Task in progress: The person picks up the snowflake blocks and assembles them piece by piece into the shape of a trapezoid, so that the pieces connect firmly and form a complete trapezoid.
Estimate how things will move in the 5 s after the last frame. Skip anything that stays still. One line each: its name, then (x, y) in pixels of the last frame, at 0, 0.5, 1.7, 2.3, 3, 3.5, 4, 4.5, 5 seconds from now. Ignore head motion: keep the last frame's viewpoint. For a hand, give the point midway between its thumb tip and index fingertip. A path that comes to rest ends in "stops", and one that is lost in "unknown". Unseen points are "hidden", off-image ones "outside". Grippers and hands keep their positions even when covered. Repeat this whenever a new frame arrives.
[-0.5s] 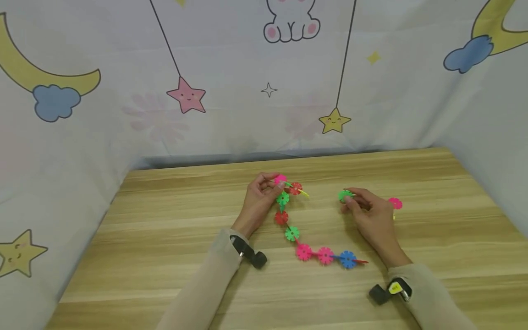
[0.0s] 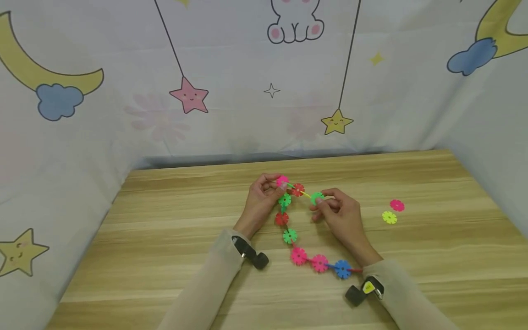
multicolored chain of snowflake blocks: (290, 237) (287, 238) (289, 237) (289, 238) (289, 238) (293, 239) (292, 236) (295, 250) (297, 245)
green snowflake block: (318, 198) (317, 196) (316, 200) (317, 201) (316, 201) (317, 198) (317, 198) (313, 203) (302, 197)
yellow snowflake block: (389, 217) (389, 217) (389, 216) (369, 216) (327, 204) (327, 203) (327, 202) (323, 205) (315, 197)
left hand: (278, 180) (280, 182) (279, 181) (279, 182) (279, 181) (280, 183) (280, 180) (313, 203) (304, 198)
right hand: (309, 196) (310, 196) (381, 210) (361, 209) (320, 207) stops

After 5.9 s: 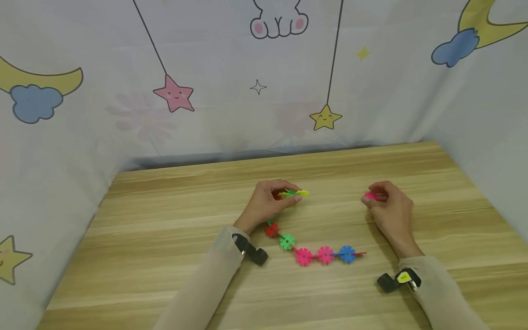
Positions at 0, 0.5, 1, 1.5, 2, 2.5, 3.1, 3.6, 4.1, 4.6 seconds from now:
multicolored chain of snowflake blocks: (287, 242) (287, 241) (287, 242) (285, 244) (284, 245) (280, 246) (270, 236) (262, 230) (276, 239) (285, 248)
green snowflake block: (291, 193) (291, 194) (290, 195) (289, 196) (288, 197) (286, 197) (273, 182) (260, 177) (279, 188) (286, 197)
yellow snowflake block: (303, 193) (303, 194) (304, 196) (304, 197) (304, 197) (303, 196) (285, 180) (272, 173) (289, 187) (296, 198)
pink snowflake block: (371, 196) (357, 195) (321, 198) (315, 197) (313, 199) (310, 197) (295, 179) (280, 170) (298, 186) (304, 197)
left hand: (293, 195) (294, 194) (294, 196) (293, 198) (294, 197) (295, 197) (278, 182) (265, 175) (281, 186) (287, 197)
right hand: (358, 191) (344, 192) (314, 193) (309, 192) (307, 193) (307, 193) (325, 193) (313, 220) (323, 201) (323, 199)

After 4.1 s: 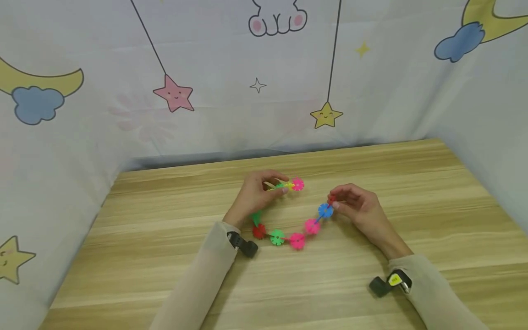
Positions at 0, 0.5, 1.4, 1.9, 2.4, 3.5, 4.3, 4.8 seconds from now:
multicolored chain of snowflake blocks: (277, 237) (287, 247) (298, 251) (298, 260) (301, 267) stops
green snowflake block: (280, 186) (287, 195) (291, 196) (297, 197) (300, 197) (303, 202) stops
yellow snowflake block: (290, 185) (297, 196) (301, 196) (306, 193) (310, 195) (313, 199) stops
pink snowflake block: (298, 184) (304, 195) (309, 193) (313, 189) (317, 190) (319, 194) stops
left hand: (281, 184) (288, 195) (295, 194) (302, 192) (305, 192) (308, 200) stops
right hand: (324, 199) (324, 197) (321, 194) (319, 202) (315, 206) (315, 207) (312, 199) (311, 198)

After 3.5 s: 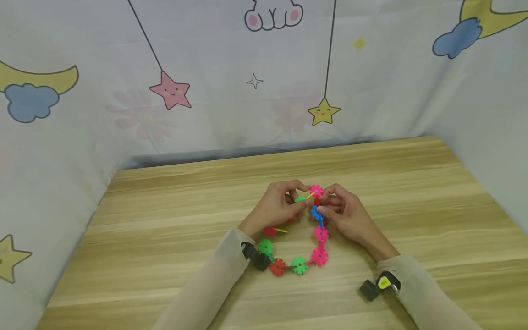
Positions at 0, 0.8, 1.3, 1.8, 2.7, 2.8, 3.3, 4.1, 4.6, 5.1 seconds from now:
multicolored chain of snowflake blocks: (300, 265) (300, 266) (298, 266) (299, 266) (292, 260) (291, 260) (285, 256) (273, 237) (253, 225) (258, 228)
green snowflake block: (300, 199) (301, 201) (300, 200) (301, 201) (302, 198) (302, 198) (315, 211) hidden hidden hidden
pink snowflake block: (316, 192) (316, 193) (315, 192) (315, 192) (319, 190) (320, 189) (334, 205) (330, 219) (327, 228) (328, 231)
left hand: (305, 197) (305, 199) (302, 199) (302, 200) (254, 223) (245, 240) (243, 235) (244, 203) (236, 193) (245, 195)
right hand: (312, 204) (309, 197) (308, 195) (308, 196) (309, 192) (310, 193) (309, 197) (284, 201) (289, 191) (286, 193)

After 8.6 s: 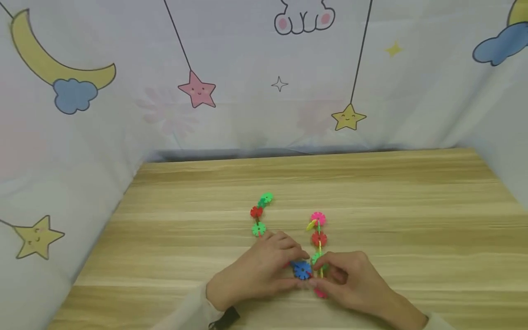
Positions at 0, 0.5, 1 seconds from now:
multicolored chain of snowflake blocks: (259, 229) (246, 224) (251, 231)
pink snowflake block: (321, 292) (330, 286) (324, 273)
left hand: (300, 271) (286, 266) (293, 269)

